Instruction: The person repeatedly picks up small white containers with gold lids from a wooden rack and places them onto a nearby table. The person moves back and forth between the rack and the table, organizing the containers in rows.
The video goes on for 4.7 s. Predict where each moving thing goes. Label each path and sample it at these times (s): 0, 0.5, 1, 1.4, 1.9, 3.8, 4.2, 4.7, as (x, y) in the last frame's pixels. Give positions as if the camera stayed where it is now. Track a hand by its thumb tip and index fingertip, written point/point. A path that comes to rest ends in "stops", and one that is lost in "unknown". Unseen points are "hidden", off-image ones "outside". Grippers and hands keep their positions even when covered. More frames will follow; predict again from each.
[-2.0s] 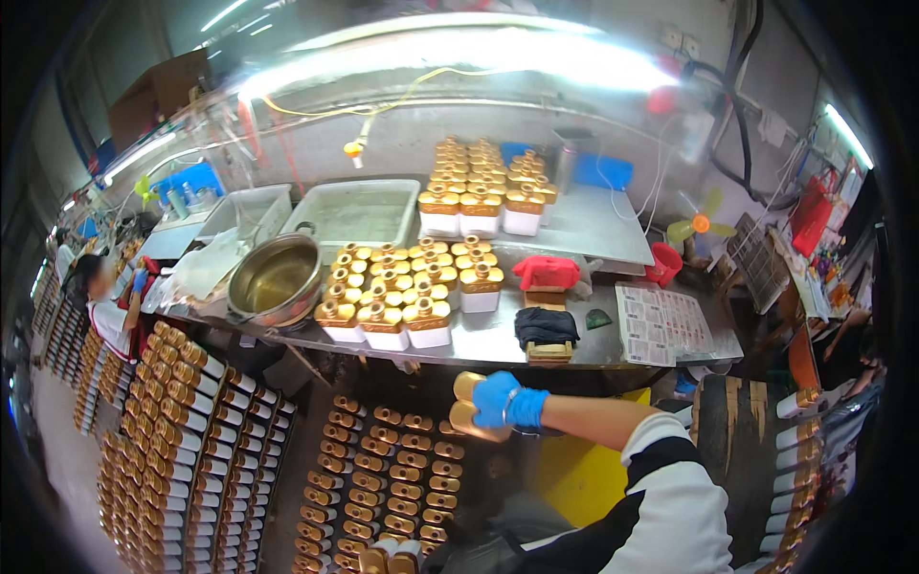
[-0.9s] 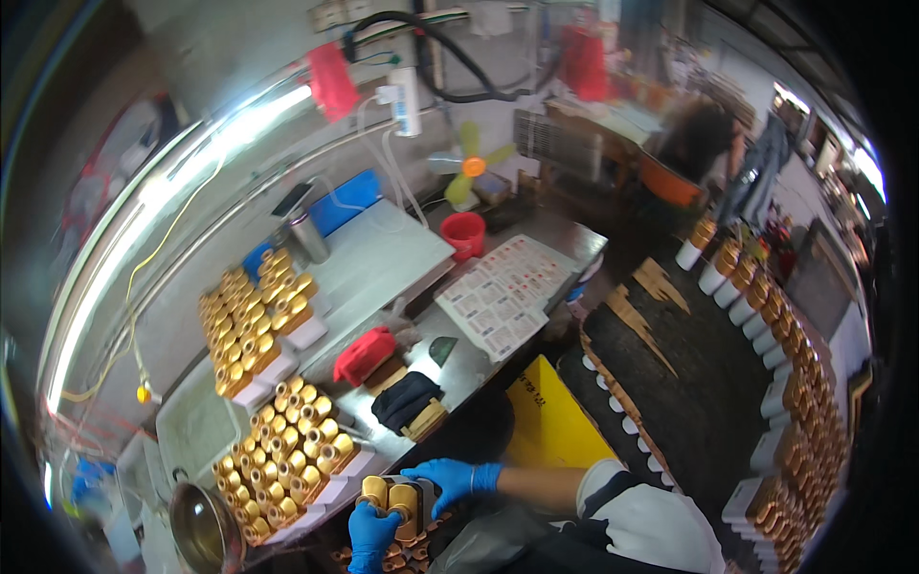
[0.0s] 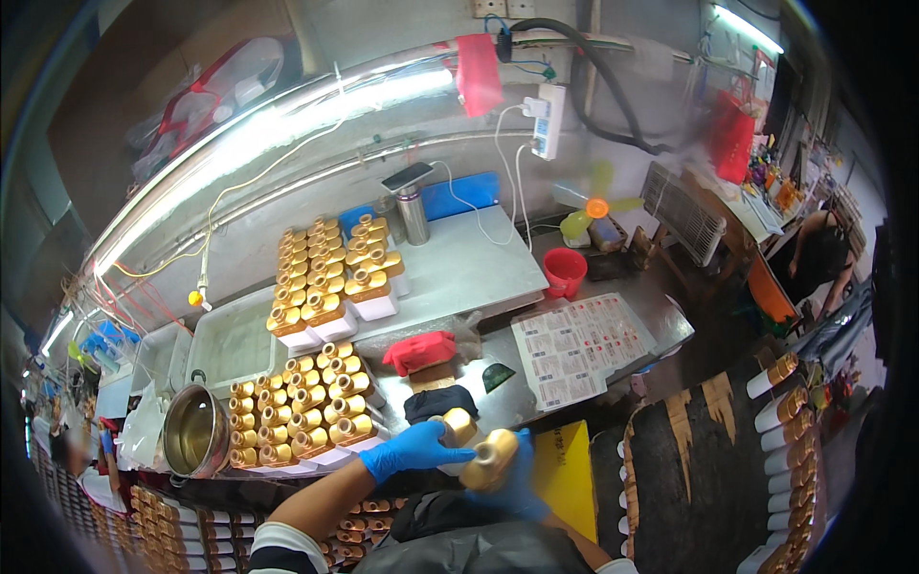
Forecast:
white bottle with gold top: (457, 426) (378, 324) (368, 312) (365, 309) (362, 304) hidden hidden hidden
white bottle with gold top: (490, 459) (532, 439) (518, 423) (458, 301) (422, 242) hidden hidden (399, 237)
sheet of printed labels: hidden hidden hidden hidden hidden (796, 273) (793, 276) (629, 313)
left hand: (462, 452)/(443, 447) (371, 332)/(372, 326) (363, 315)/(364, 314) (361, 320)/(365, 317) (358, 326)/(357, 309) (748, 281)/(751, 297) (755, 293)/(752, 289) (493, 378)/(494, 347)
right hand: (471, 482)/(498, 445) (572, 440)/(555, 428) (542, 432)/(542, 417) (446, 333)/(505, 302) (408, 263)/(454, 242) (681, 497)/(695, 488) (620, 571)/(628, 567) (637, 430)/(648, 415)

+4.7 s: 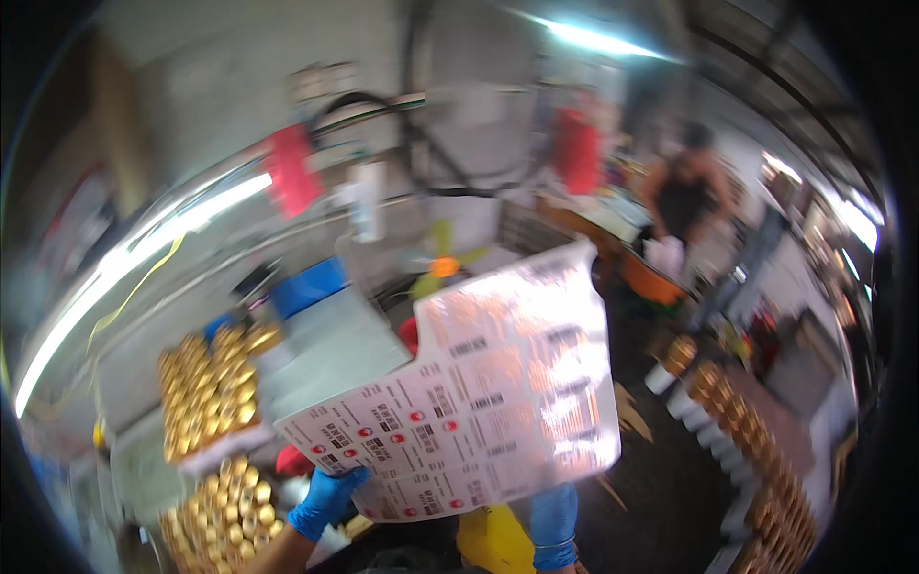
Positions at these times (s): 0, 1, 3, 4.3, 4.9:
sheet of printed labels: (474, 395) outside outside stops
left hand: (369, 473)/(364, 444) outside outside unknown
right hand: (535, 481)/(544, 463) outside (406, 532)/(409, 533) outside unknown

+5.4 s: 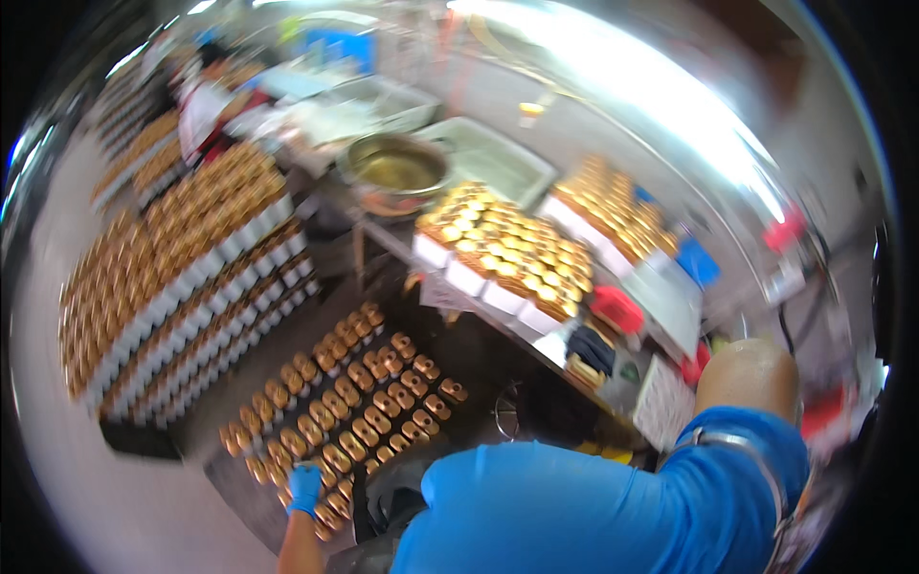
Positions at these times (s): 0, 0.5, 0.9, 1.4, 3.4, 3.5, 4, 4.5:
pair of white bottles with gold tops: (234, 438) (234, 438) (234, 438) (236, 439) (454, 414) (482, 408) (564, 387) (658, 346)
pair of white bottles with gold tops: (266, 468) (266, 468) (266, 468) (267, 463) (324, 553) (339, 535) (364, 443) (395, 419)
left hand: (313, 466)/(313, 468) outside (281, 492)/(277, 492) (277, 463)/(273, 462) (325, 550)/(322, 555) (336, 542)/(332, 546) (362, 460)/(346, 463) (397, 418)/(380, 427)
right hand: outside/(515, 555) (254, 364)/(273, 371) (262, 420)/(268, 421) (237, 431)/(232, 433) (463, 421)/(465, 411) (489, 418)/(491, 402) (571, 397)/(575, 389) (669, 345)/(671, 343)

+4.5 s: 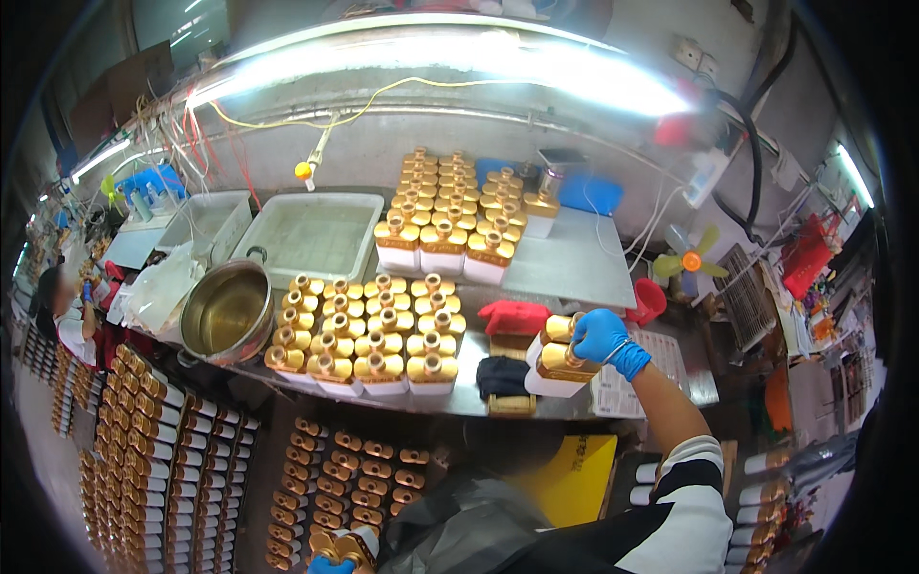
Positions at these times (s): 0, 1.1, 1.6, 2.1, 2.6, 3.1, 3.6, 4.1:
pair of white bottles with gold tops: (561, 356) (546, 223) stops
pair of white bottles with gold tops: (345, 548) (543, 247) (572, 237) (543, 242) (532, 264) hidden hidden hidden
left hand: (341, 551)/(339, 559) (510, 310)/(489, 295) (548, 258)/(544, 249) (529, 253)/(529, 246) (415, 327)/(409, 327) outside outside outside
right hand: (576, 345)/(579, 339) (550, 231)/(551, 229) (546, 323)/(569, 306) (512, 293)/(542, 267) (530, 287)/(543, 271) (495, 311)/(491, 311) (482, 418)/(479, 413) (396, 505)/(398, 498)

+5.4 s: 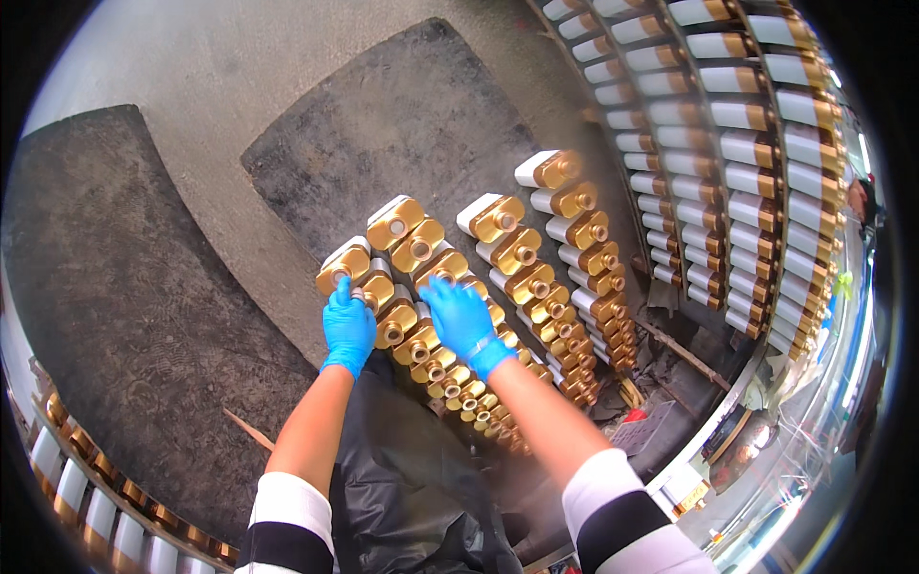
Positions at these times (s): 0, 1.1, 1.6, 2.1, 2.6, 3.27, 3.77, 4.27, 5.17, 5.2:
pair of white bottles with gold tops: (405, 232) (421, 291) (529, 545) outside outside outside outside outside stops
pair of white bottles with gold tops: (356, 277) (274, 345) (414, 483) (538, 559) outside outside outside outside outside outside
left hand: (366, 308)/(357, 295) (288, 358)/(279, 349) (359, 573)/(352, 571) (559, 573)/(563, 563) outside outside outside outside outside outside
right hand: (434, 307)/(427, 293) (437, 348)/(442, 348) (560, 563)/(567, 552) outside outside outside outside outside (530, 572)/(529, 567) outside/(529, 570)

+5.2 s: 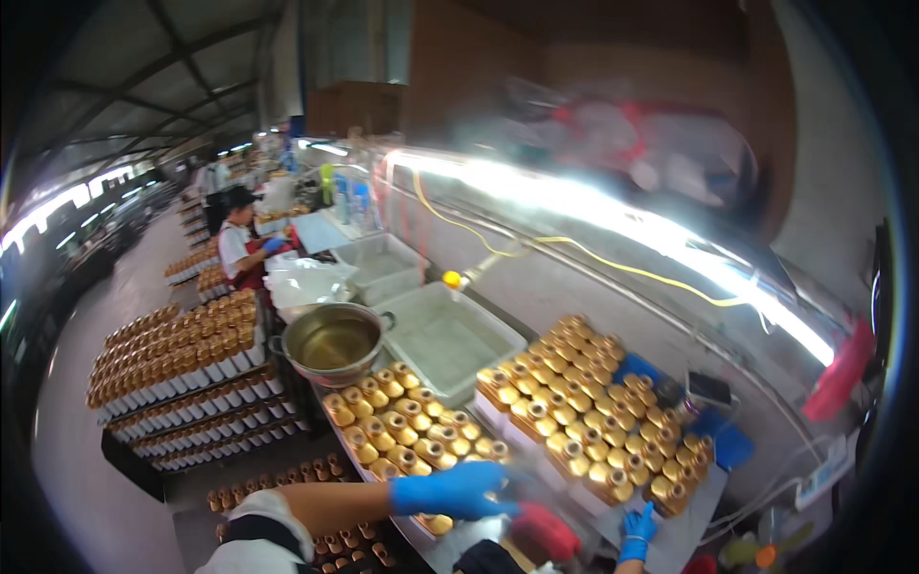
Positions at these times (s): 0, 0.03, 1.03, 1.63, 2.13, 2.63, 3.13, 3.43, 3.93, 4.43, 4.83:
pair of white bottles with gold tops: (671, 489) (686, 490) hidden hidden hidden hidden hidden hidden hidden hidden (654, 506)
pair of white bottles with gold tops: (221, 502) (221, 502) (221, 502) (221, 502) (221, 502) (222, 503) (229, 507) (229, 506) (197, 507) outside outside
pair of white bottles with gold tops: (232, 535) (232, 535) (232, 535) (232, 535) (232, 535) (238, 533) (242, 536) (244, 535) (228, 534) (185, 531) hidden
left hand: (508, 500)/(525, 476) (465, 477)/(475, 460) outside outside outside (248, 533)/(248, 538) (250, 531)/(251, 535) (252, 531)/(253, 535) (235, 538)/(234, 540) (180, 524)/(177, 516) (247, 550)/(245, 532)
right hand: (649, 504)/(642, 507) (656, 501)/(647, 504) (477, 542)/(490, 543) (309, 549)/(311, 543) (287, 564)/(295, 563) (228, 500)/(236, 501) (228, 498)/(234, 498) (230, 498)/(235, 500) (209, 515)/(216, 520) outside outside

